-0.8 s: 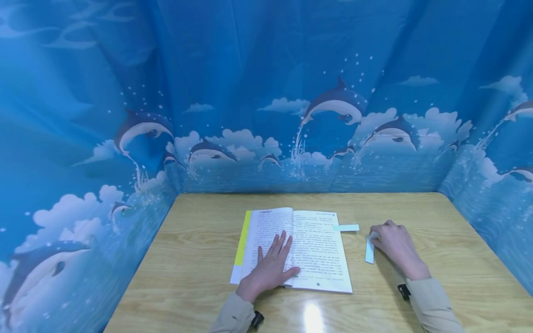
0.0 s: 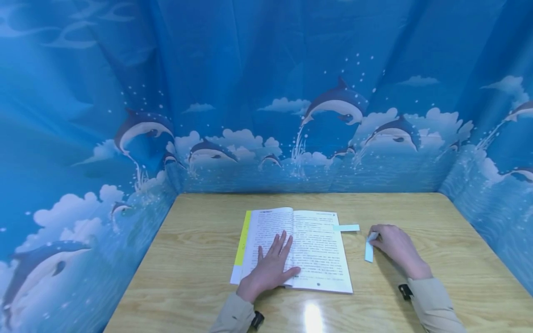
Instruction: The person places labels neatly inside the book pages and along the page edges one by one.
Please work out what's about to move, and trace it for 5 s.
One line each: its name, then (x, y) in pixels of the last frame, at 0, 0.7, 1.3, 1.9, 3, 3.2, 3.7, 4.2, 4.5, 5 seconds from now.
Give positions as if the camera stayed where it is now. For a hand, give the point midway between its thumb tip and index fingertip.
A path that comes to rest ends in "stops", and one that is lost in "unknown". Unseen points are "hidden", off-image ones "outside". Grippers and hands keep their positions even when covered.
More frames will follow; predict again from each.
light blue label strip: hidden (377, 235) (377, 236) (378, 235) (383, 227) (384, 226) (384, 222) (368, 227) (358, 229) (347, 231)
right hand: (370, 241) (372, 240) (373, 240) (374, 238) (376, 229) (377, 227) (374, 218) (360, 221) (349, 226) (340, 232)

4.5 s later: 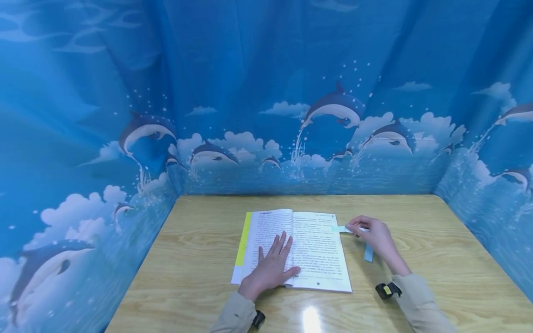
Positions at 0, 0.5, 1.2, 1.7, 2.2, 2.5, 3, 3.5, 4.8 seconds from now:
light blue label strip: (356, 229) (345, 231) (340, 235) (340, 235) (341, 237) (346, 236) stops
right hand: (348, 227) (338, 233) (335, 237) (336, 236) (338, 239) (349, 229) (362, 229) (368, 238) (368, 249)

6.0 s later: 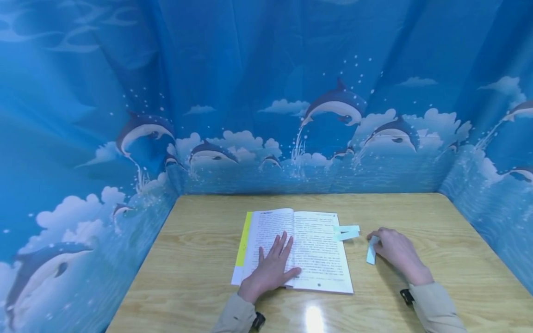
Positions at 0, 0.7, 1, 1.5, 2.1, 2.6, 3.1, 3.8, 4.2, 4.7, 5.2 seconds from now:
light blue sticky label pad: (371, 252) (373, 254) (373, 252) (375, 253) (373, 260) (372, 259) (382, 261) (384, 261) (380, 259) stops

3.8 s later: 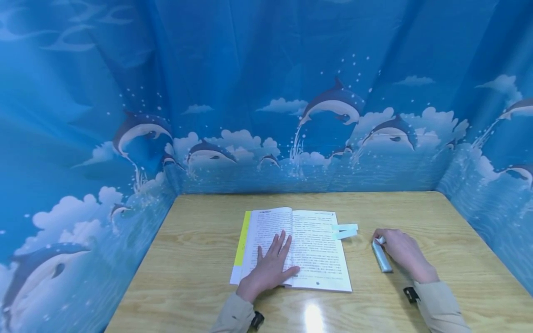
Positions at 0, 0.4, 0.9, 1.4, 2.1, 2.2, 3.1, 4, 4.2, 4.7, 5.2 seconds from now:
light blue label strip: (378, 243) (379, 241) (379, 241) (381, 236) (385, 239) (385, 240) (360, 253) (343, 254) stops
right hand: (380, 242) (382, 242) (382, 243) (375, 238) (376, 235) (376, 237) (352, 250) (339, 254) (339, 254) (341, 254) (343, 257)

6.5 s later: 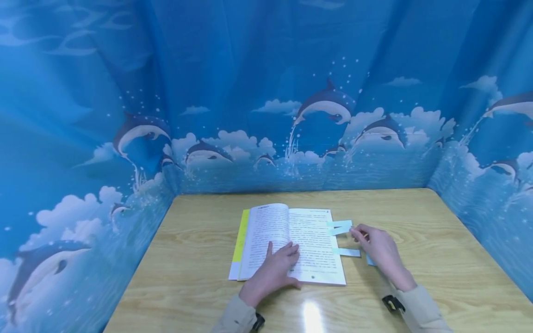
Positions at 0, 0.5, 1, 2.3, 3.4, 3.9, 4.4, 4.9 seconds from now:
left hand: (300, 272) (299, 271) (295, 262) (283, 261) (255, 264) (247, 240) (274, 246) (277, 247)
right hand: (351, 234) (354, 231) (361, 228) (294, 249) (289, 251) unknown

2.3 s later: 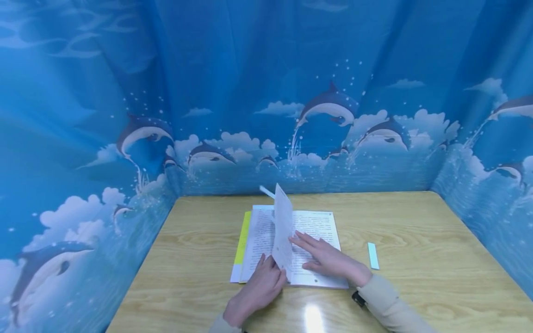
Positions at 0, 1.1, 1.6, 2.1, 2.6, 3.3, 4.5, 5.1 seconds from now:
left hand: (286, 264) (258, 266) (249, 243) (276, 248) (280, 249) (283, 244) unknown

